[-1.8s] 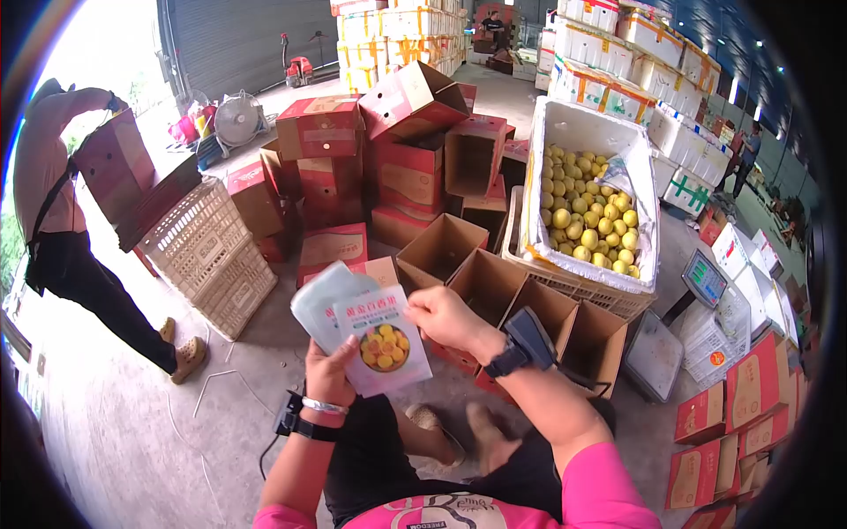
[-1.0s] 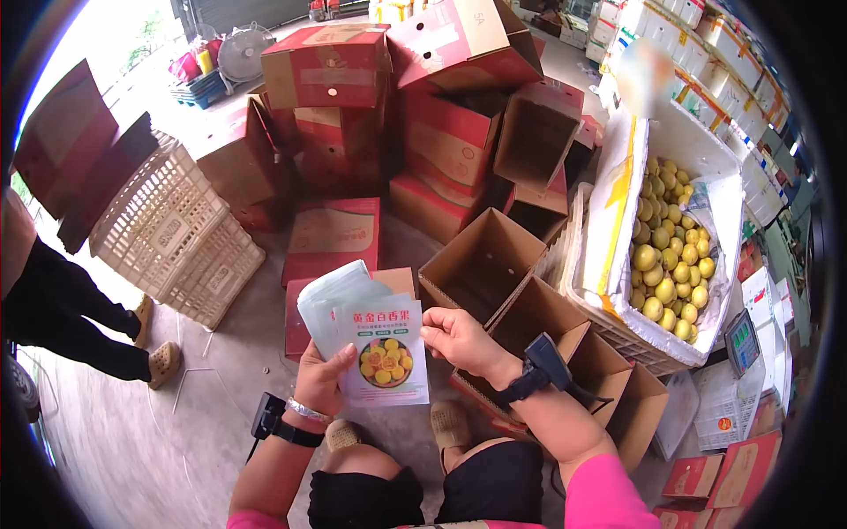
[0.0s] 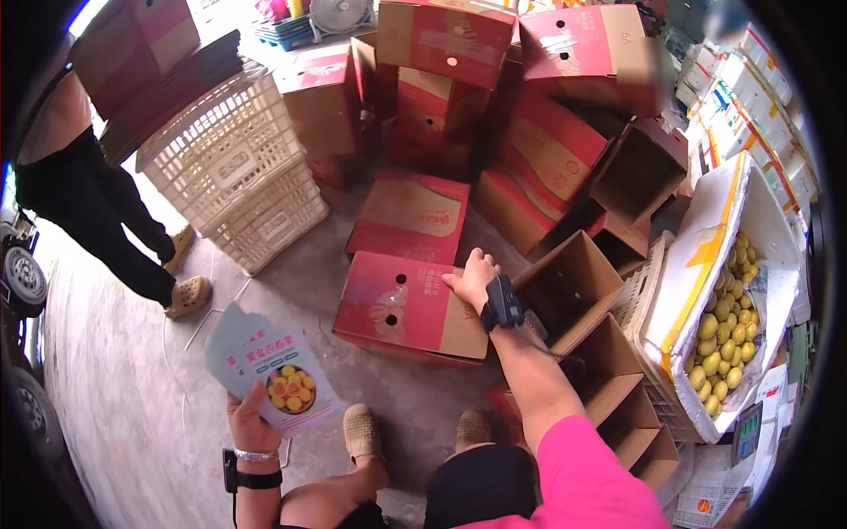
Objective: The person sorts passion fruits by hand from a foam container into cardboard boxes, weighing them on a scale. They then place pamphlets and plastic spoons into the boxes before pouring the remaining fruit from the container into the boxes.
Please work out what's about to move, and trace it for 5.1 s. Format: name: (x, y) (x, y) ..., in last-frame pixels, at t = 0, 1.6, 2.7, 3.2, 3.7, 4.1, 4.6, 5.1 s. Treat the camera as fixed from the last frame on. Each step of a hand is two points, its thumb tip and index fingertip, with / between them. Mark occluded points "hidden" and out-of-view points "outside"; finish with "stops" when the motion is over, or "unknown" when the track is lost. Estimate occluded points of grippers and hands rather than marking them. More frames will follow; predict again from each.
stack of passion fruit pamphlets: (269, 370) hidden hidden hidden hidden (210, 456) (205, 448) (199, 440)
red cardboard box: (412, 307) (198, 407) stops
red cardboard box: (586, 56) hidden (337, 328) stops
red cardboard box: (445, 37) (445, 37) hidden hidden (370, 187) (389, 189) (392, 224) (395, 263)
red cardboard box: (553, 148) (553, 148) (553, 148) (553, 148) (553, 148) (553, 148) (553, 148) (560, 127)

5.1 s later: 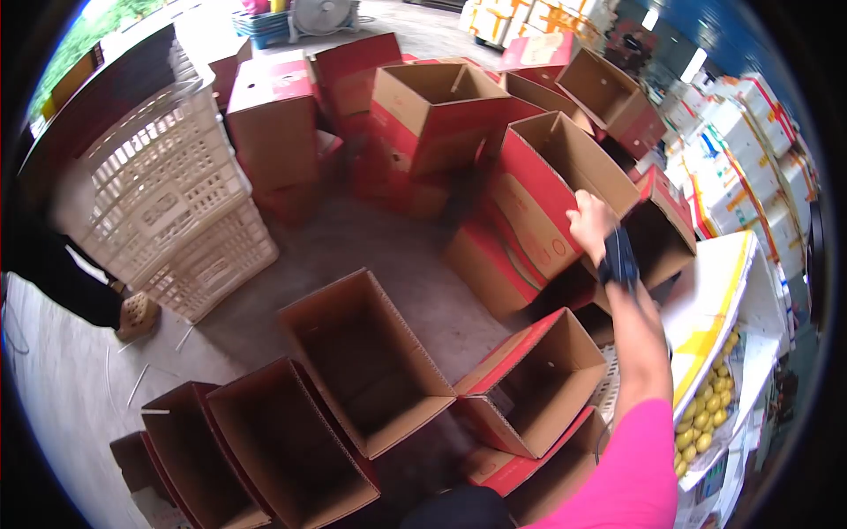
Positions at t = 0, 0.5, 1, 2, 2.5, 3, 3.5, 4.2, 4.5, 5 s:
stack of passion fruit pamphlets: (159, 509) (157, 528) outside (272, 514) (240, 491) (220, 512) outside hidden outside hidden
red cardboard box: (565, 189) (449, 301) stops
passion fruit pamphlet: hidden hidden (299, 503) (459, 309) hidden hidden hidden hidden hidden hidden
passion fruit pamphlet: hidden hidden hidden (332, 466) (359, 448) (355, 360) stops
passion fruit pamphlet: hidden hidden hidden hidden hidden hidden hidden outside outside (189, 491)
left hand: (168, 527)/(167, 527) outside outside outside/(262, 501) (275, 520)/(248, 493) outside/(215, 507) outside unknown
right hand: (565, 219)/(574, 211) (412, 390)/(423, 373) outside (473, 312)/(492, 302) (339, 496)/(336, 495) (285, 491)/(295, 481) outside outside outside (169, 470)/(172, 458)

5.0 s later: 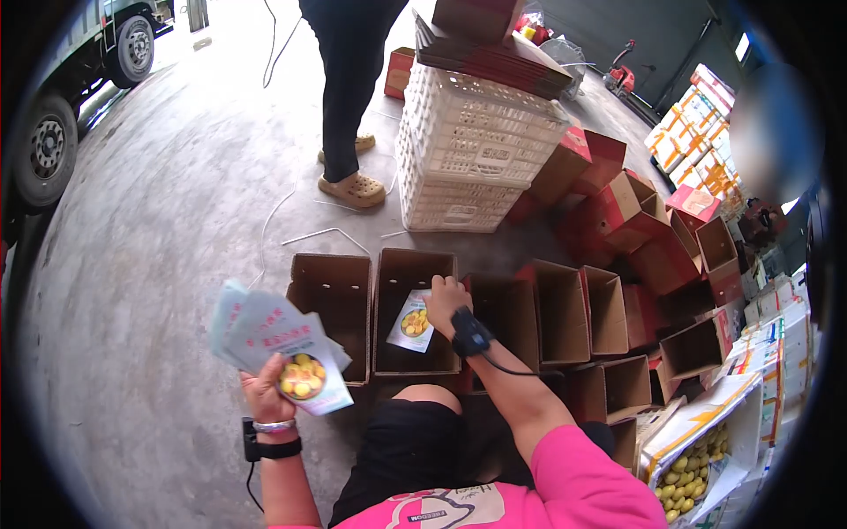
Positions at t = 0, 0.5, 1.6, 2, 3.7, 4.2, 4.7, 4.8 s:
stack of passion fruit pamphlets: (281, 346) (304, 324) (595, 402) (639, 381) hidden (535, 304) (210, 505) (188, 513)
red cardboard box: (696, 346) (696, 346) (696, 346) (696, 346) hidden (727, 322) (378, 244) (205, 306)
passion fruit pamphlet: (307, 370) (370, 352) hidden hidden hidden hidden hidden hidden
passion fruit pamphlet: hidden hidden (585, 429) (634, 419) hidden hidden hidden hidden
left hand: (280, 357)/(259, 335) (304, 341)/(297, 328) (581, 407)/(585, 383) (633, 405)/(633, 385) unknown
right hand: (418, 296)/(428, 290) (378, 316)/(376, 316) (621, 398)/(619, 398) (651, 401)/(646, 405) unknown

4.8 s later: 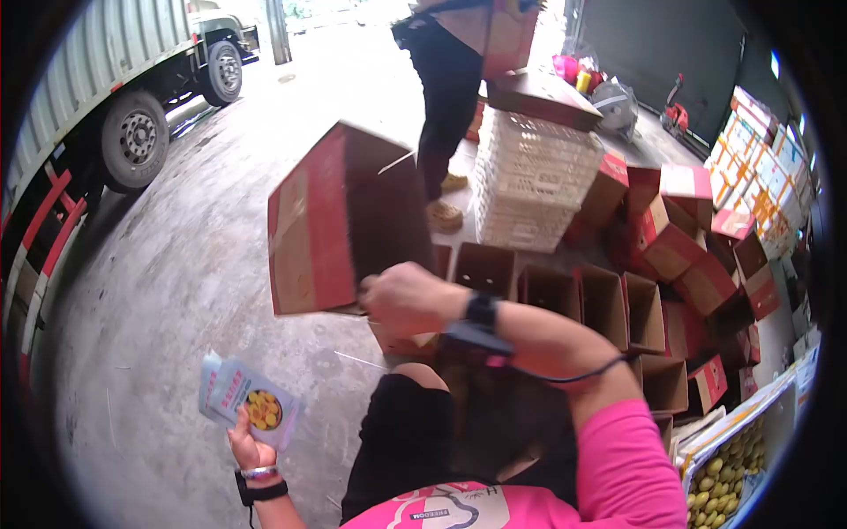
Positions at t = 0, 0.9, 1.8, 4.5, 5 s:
stack of passion fruit pamphlets: (249, 399) (450, 342) outside hidden hidden
left hand: (242, 408)/(241, 391) (403, 371)/(429, 356) outside unknown
right hand: (388, 317)/(389, 313) (480, 359)/(482, 357) outside unknown

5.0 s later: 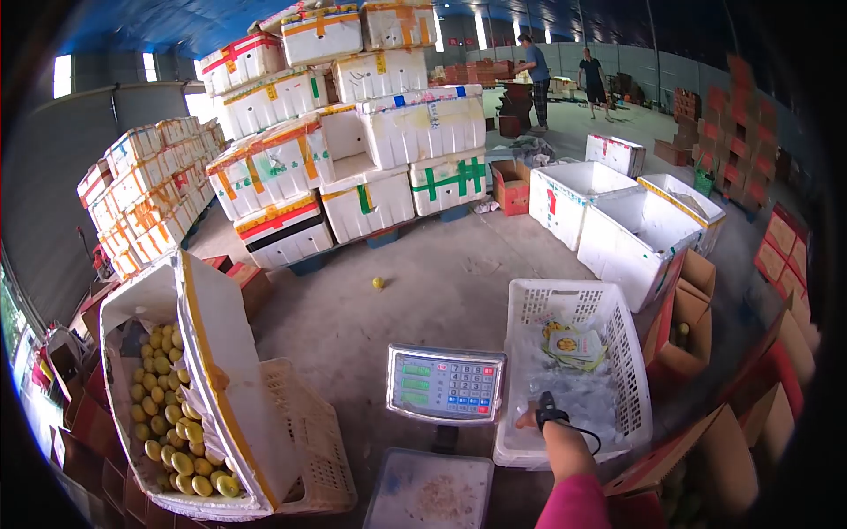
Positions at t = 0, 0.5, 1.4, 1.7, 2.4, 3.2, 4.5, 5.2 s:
wrapped plastic spoon: hidden hidden hidden hidden (206, 513) outside outside outside

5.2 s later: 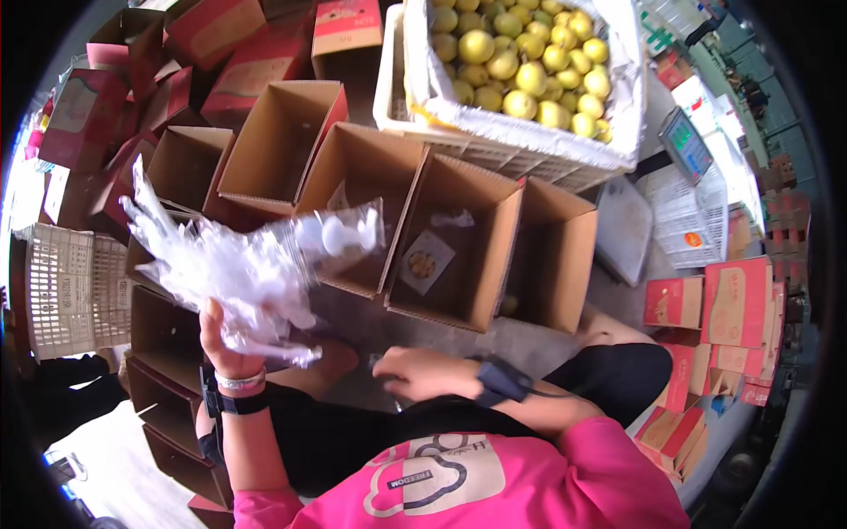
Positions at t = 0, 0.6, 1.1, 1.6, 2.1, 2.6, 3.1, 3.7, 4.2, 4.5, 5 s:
bunch of wrapped plastic spoons: (238, 271) (192, 204) (128, 258) (114, 302) (138, 316) (130, 357) (114, 343) (123, 369) (129, 399) (138, 411) (140, 451)
wrapped plastic spoon: (341, 234) (289, 184) (183, 237) (181, 177) (153, 232) (195, 103) hidden hidden hidden hidden hidden
left hand: (201, 306)/(229, 278) (150, 236)/(175, 209) (108, 291)/(130, 250) (107, 328)/(111, 295) (115, 317)/(138, 254) (111, 343)/(119, 333) (107, 363)/(106, 312) (120, 394)/(123, 360) (128, 425)/(128, 383) (142, 436)/(141, 396) (142, 470)/(135, 434)
right hand: (393, 379)/(383, 365) (345, 363)/(335, 347) (194, 228)/(200, 208) (200, 147)/(203, 137) (158, 192)/(160, 183) (202, 94)/(211, 93) (105, 273)/(110, 275) (97, 309)/(102, 305) (121, 387)/(123, 384) (104, 373)/(103, 371) (138, 427)/(137, 426)

